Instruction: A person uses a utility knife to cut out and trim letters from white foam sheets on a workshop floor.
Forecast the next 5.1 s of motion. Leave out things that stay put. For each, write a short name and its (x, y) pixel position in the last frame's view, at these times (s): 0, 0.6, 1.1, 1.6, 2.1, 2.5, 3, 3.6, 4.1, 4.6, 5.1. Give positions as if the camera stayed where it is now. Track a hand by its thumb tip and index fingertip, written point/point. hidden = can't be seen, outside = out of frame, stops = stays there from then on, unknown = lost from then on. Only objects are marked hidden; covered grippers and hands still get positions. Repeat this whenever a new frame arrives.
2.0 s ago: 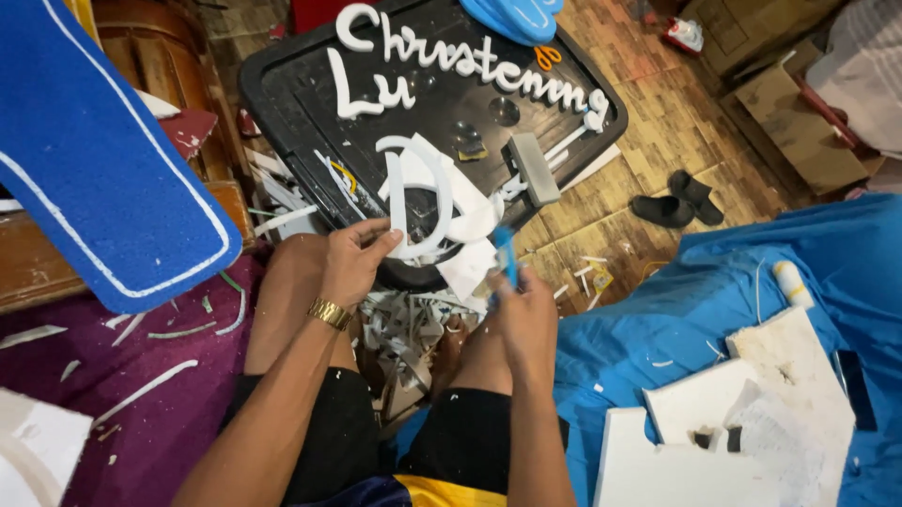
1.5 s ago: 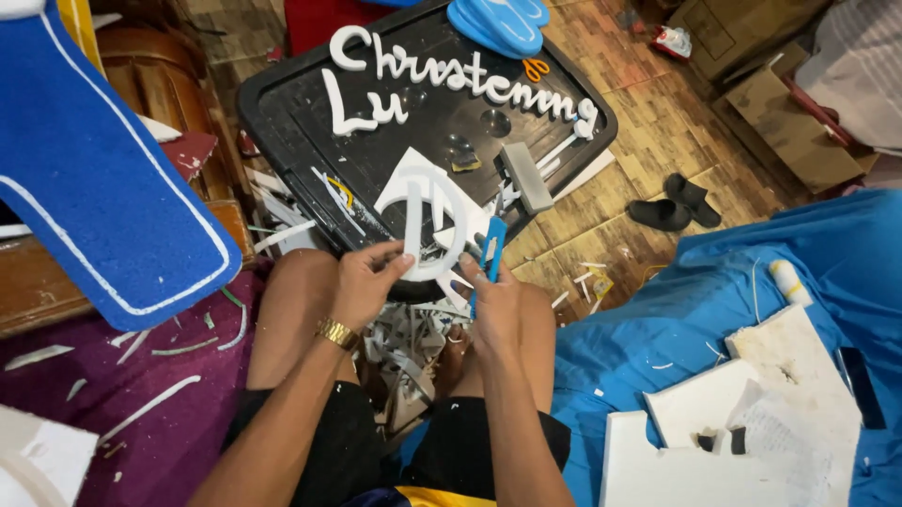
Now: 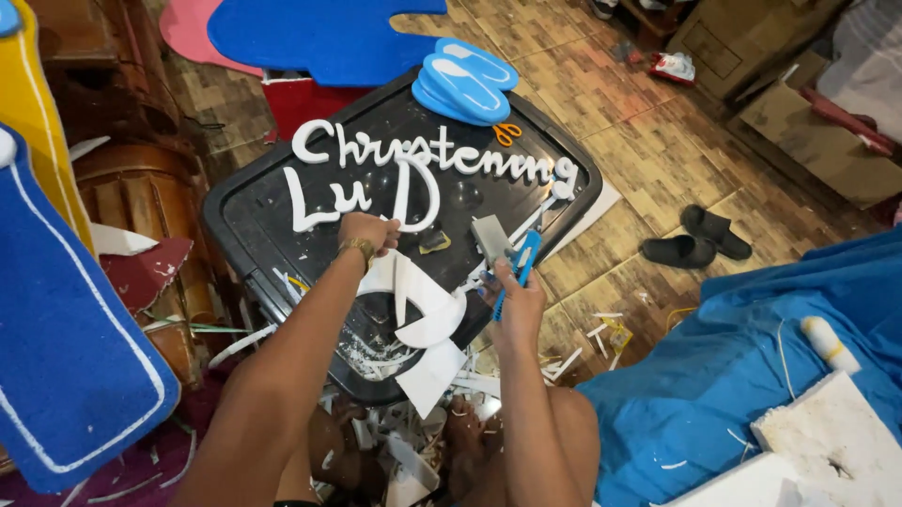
blue utility knife: (523, 262) (530, 266) (530, 267) (525, 265) (522, 260) (503, 259) (494, 259) (439, 359) (351, 353) (344, 351) (346, 344)
white foam letter D: (414, 193) (413, 206) (416, 205) (416, 194) (432, 209) (453, 257) (443, 253) (374, 279) (359, 279) stops
left hand: (395, 224)/(389, 231) (401, 258)/(391, 256) (386, 244)/(389, 236) (382, 241)/(387, 232) (395, 256)/(395, 252) (406, 303)/(407, 289) (393, 301)/(394, 286) (361, 315)/(353, 300) (350, 320)/(345, 309) (346, 323)/(341, 310) (344, 326)/(340, 311)
right hand: (501, 262)/(504, 262) (508, 264)/(512, 267) (507, 266)/(511, 269) (506, 267)/(505, 267) (497, 262)/(502, 257) (477, 259)/(482, 253) (463, 260)/(470, 255) (421, 377)/(440, 347) (350, 381)/(365, 338) (344, 388)/(357, 340) (350, 378)/(355, 331)

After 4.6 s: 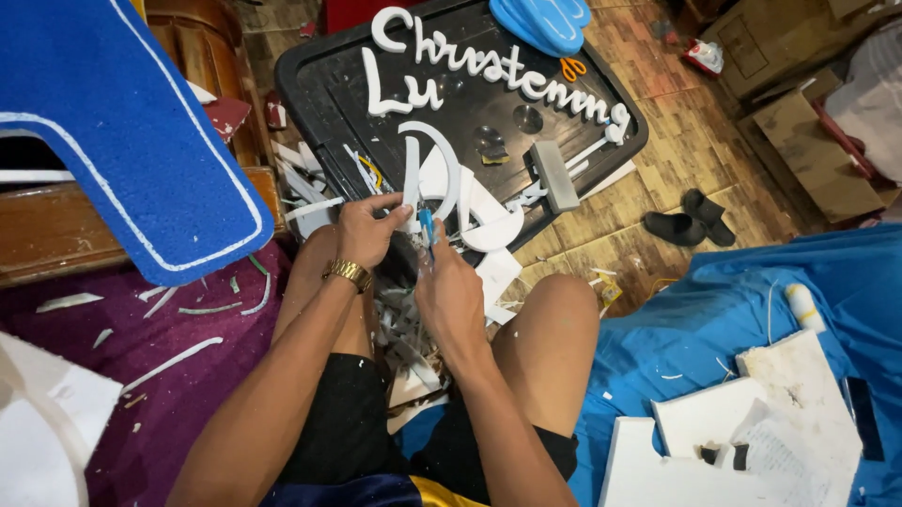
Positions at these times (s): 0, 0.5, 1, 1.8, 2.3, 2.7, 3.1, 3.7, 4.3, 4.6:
blue utility knife: (427, 225) (424, 221) (422, 219) (425, 227) (425, 227) (423, 231) (421, 234) (420, 249) stops
right hand: (424, 256)/(438, 219) (423, 253)/(434, 213) (422, 252)/(431, 215) (423, 258)/(434, 220) (423, 258)/(434, 221) (420, 263)/(430, 225) (418, 269)/(431, 230) (419, 285)/(430, 245) (423, 280)/(430, 243) (428, 281)/(433, 258)

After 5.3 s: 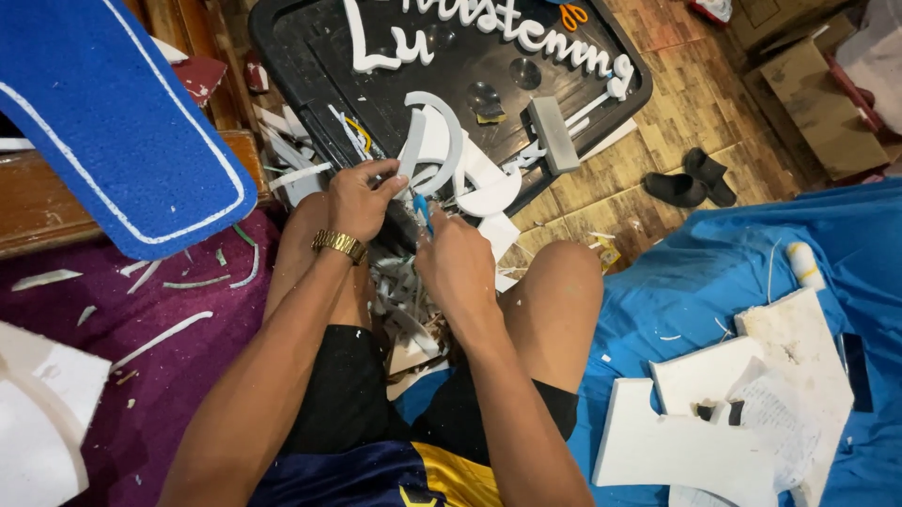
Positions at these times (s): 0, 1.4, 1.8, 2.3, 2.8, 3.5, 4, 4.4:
blue utility knife: (423, 211) (427, 219) (450, 213) (533, 205) (433, 198) (423, 206) (424, 210) (534, 176)
white foam letter D: (431, 144) (430, 143) (424, 144) (410, 133) (431, 139) (432, 137) (428, 135) (415, 129)
left hand: (402, 181)/(396, 166) (403, 181)/(397, 166) (399, 183)/(393, 169) (393, 167)/(381, 155) (400, 175)/(393, 160) (402, 176)/(396, 162) (397, 171)/(391, 157) (395, 165)/(386, 154)
right hand: (427, 241)/(434, 210) (438, 233)/(442, 228) (452, 231)/(459, 224) (533, 233)/(543, 213) (431, 225)/(445, 195) (422, 233)/(438, 204) (427, 234)/(436, 220) (520, 185)/(527, 179)

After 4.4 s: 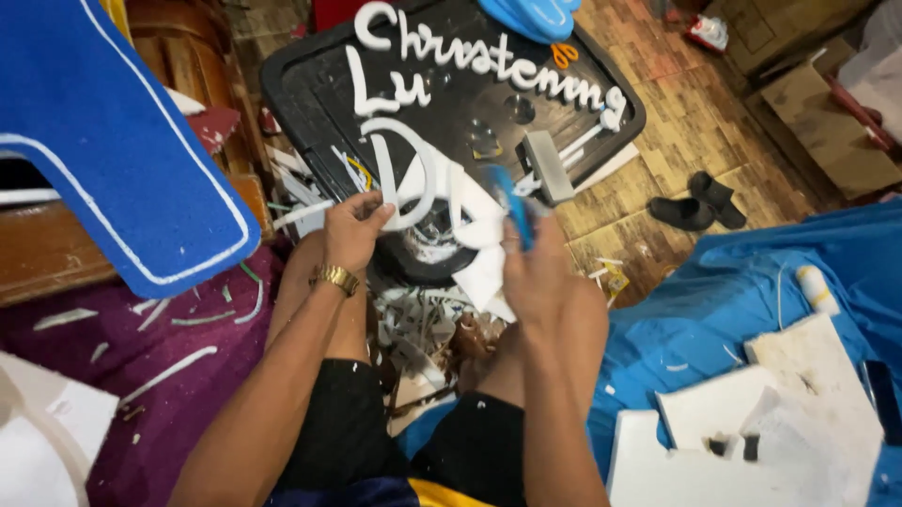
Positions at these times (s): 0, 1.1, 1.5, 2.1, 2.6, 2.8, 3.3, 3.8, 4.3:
blue utility knife: (514, 211) (554, 216) (526, 243) (557, 239) (604, 255) (589, 247) (563, 229) (634, 244) (544, 251)
white foam letter D: (400, 175) (475, 116) stops
white foam sheet with curved cutout: (462, 197) (478, 202) (476, 197) (484, 184) (595, 152) (564, 148) (471, 170) (456, 163) (493, 156)
left hand: (389, 207)/(381, 197) (425, 248)/(475, 220) (443, 240)/(459, 227) (403, 209)/(395, 179) (398, 210)/(400, 198) (401, 201)/(396, 209) (387, 189)/(381, 178) (394, 205)/(387, 203) (444, 223)/(434, 218)
right hand: (502, 221)/(509, 214) (535, 235)/(537, 242) (507, 257)/(507, 266) (520, 253)/(529, 248) (571, 240)/(589, 247) (555, 234)/(568, 235) (527, 236)/(535, 229) (603, 229)/(619, 227) (515, 253)/(520, 242)

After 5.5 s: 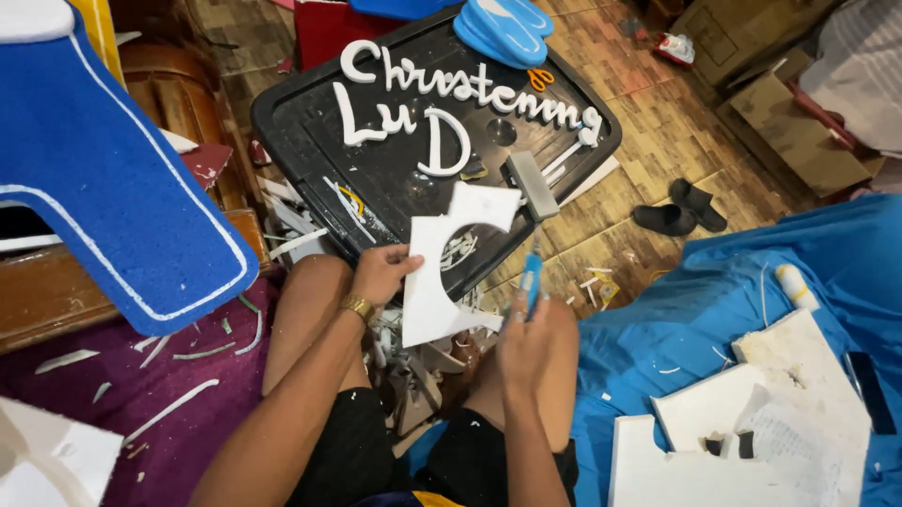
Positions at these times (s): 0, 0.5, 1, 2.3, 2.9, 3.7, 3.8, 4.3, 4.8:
blue utility knife: (531, 279) (449, 239) (472, 221) (451, 237) (439, 228) (434, 231) (434, 232) (433, 241) (431, 252)
white foam sheet with curved cutout: (435, 246) (433, 225) (431, 223) (433, 217) (431, 216) stops
left hand: (420, 261)/(413, 251) (417, 249)/(410, 240) stops
right hand: (519, 295)/(525, 291) (449, 265)/(457, 237) (470, 260)/(476, 229) (449, 269)/(456, 230) (438, 259)/(447, 222) (431, 266)/(442, 227) (431, 267)/(443, 228) (429, 276)/(440, 240) (427, 284)/(437, 249)

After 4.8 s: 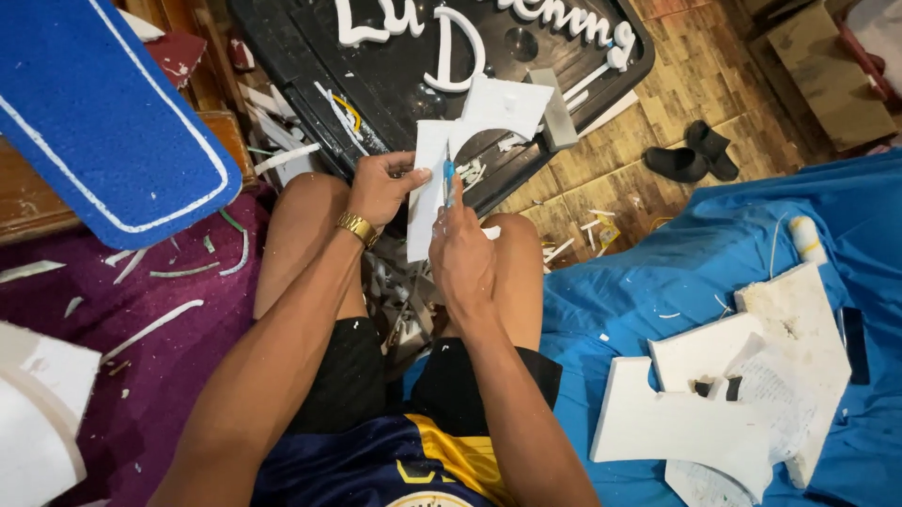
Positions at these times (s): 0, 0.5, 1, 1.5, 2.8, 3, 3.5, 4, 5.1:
blue utility knife: (450, 179) (447, 193) (443, 212) (440, 232) (432, 307) (460, 333) (499, 206) (499, 216) (588, 142)
white foam sheet with curved cutout: (443, 144) (441, 145) (440, 148) (436, 146) (425, 145) (419, 131) (428, 126) (434, 135) hidden
straight white foam strip: hidden hidden hidden hidden hidden hidden (408, 182) (414, 187) (391, 126)
left hand: (426, 173)/(420, 158) (424, 173)/(419, 157) (424, 172)/(417, 159) (421, 169)/(413, 159) (406, 168)/(404, 156) (399, 158)/(396, 146) (405, 151)/(402, 146) (411, 153)/(414, 153) (391, 92)/(379, 74)
right hand: (442, 214)/(457, 175) (440, 231)/(453, 190) (438, 247)/(449, 210) (437, 270)/(447, 229) (430, 345)/(444, 294) (457, 362)/(465, 351) (465, 218)/(479, 206) (473, 221)/(482, 221) (567, 148)/(574, 152)

